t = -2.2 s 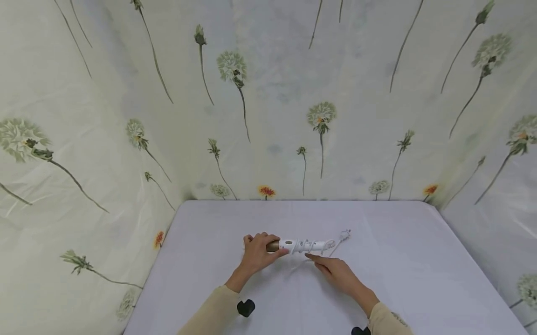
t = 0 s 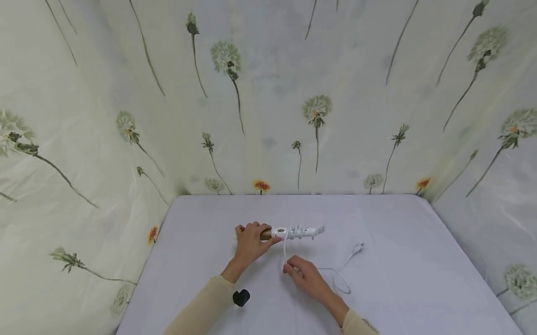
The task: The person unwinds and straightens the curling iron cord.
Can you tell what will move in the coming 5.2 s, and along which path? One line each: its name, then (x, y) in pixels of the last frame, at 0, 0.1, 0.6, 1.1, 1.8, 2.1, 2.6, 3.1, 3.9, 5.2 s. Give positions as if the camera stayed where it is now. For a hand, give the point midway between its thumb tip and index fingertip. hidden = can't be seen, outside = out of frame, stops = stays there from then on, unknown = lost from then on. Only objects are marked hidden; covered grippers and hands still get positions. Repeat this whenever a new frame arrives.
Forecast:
white curling iron with bronze barrel: (280, 233) (279, 233) (281, 236) (282, 240) (282, 246) (282, 246) (282, 245) (282, 240) (279, 236) (281, 252)
white power cord with plug: (295, 268) (298, 272) (307, 269) (315, 235) (321, 226) (321, 243) (320, 262) (331, 267) (338, 285) (329, 244)
left hand: (286, 230) (286, 232) (287, 234) (288, 238) (288, 243) (289, 243) (288, 241) (288, 237) (284, 234) (287, 249)
right hand: (293, 265) (295, 267) (304, 262) (310, 236) (321, 225) (317, 236) (309, 251) (301, 252) (300, 259) (318, 235)

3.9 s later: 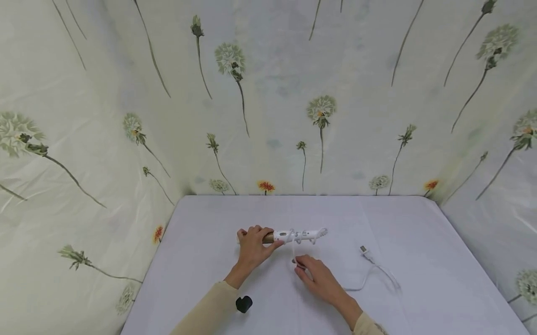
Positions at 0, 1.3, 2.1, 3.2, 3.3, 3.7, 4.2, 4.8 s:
white curling iron with bronze barrel: (283, 236) (284, 253) (282, 254) (285, 235) (285, 234) stops
white power cord with plug: (342, 288) (333, 245) (330, 245) (355, 277) (358, 280) (360, 292) (360, 297) (366, 293)
left hand: (288, 235) (290, 250) (288, 250) (292, 234) (292, 232) stops
right hand: (303, 261) (322, 237) (322, 238) (317, 250) (317, 252) (315, 261) (315, 264) (317, 258)

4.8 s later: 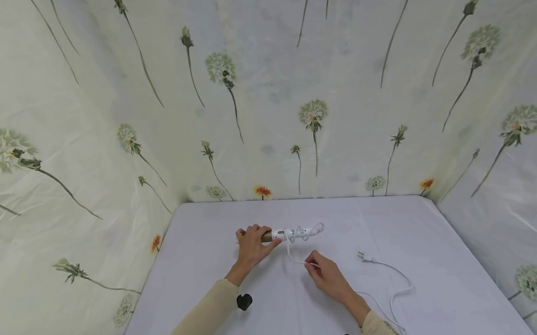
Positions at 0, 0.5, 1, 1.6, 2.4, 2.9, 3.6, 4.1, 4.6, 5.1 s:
white curling iron with bronze barrel: (279, 235) (280, 238) (281, 243) (281, 250) (283, 247) (284, 242) (280, 238) stops
white power cord with plug: (364, 294) (361, 285) (353, 260) (360, 252) (373, 287) (376, 293) (374, 300) (373, 302) (374, 309) (375, 313)
left hand: (286, 233) (286, 236) (287, 240) (287, 247) (289, 245) (290, 240) (287, 235) stops
right hand: (314, 261) (317, 243) (319, 225) (326, 225) (327, 246) (325, 254) (313, 255) (302, 259) (300, 263) (303, 266)

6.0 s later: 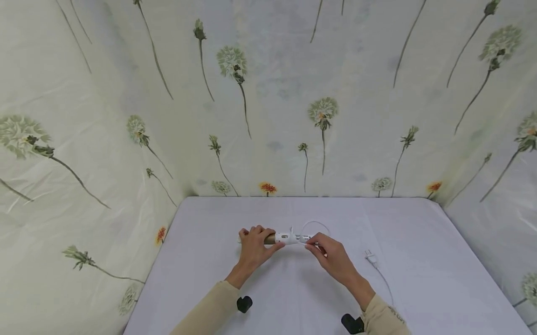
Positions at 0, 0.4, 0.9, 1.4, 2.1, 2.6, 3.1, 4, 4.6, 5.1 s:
white curling iron with bronze barrel: (284, 238) (284, 242) (284, 245) (283, 250) (285, 244) (287, 239) (286, 235) (278, 232) (278, 242) (276, 257)
white power cord with plug: (388, 290) (377, 275) (362, 281) (362, 274) (372, 285) (392, 297) (391, 295) (392, 294) (390, 284) (365, 276)
left hand: (290, 236) (290, 238) (290, 243) (289, 247) (291, 241) (293, 236) (291, 233) (284, 230) (282, 239) (280, 255)
right hand: (315, 245) (319, 234) (326, 228) (329, 231) (319, 248) (316, 253) (314, 256) (315, 262) (331, 230) (344, 220)

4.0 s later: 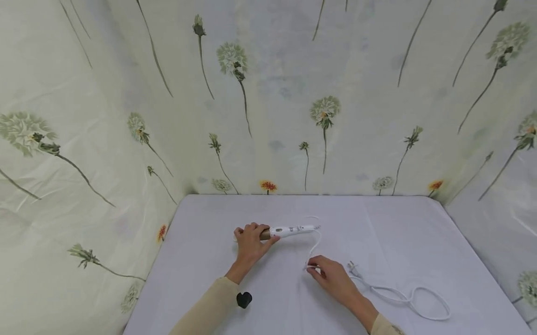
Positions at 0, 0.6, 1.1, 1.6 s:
white curling iron with bronze barrel: (279, 232) (278, 241) (276, 257) (277, 249)
white power cord with plug: (393, 296) (391, 286) (365, 277) (365, 278)
left hand: (284, 230) (283, 239) (280, 255) (277, 246)
right hand: (315, 263) (332, 231) (345, 220) (352, 232)

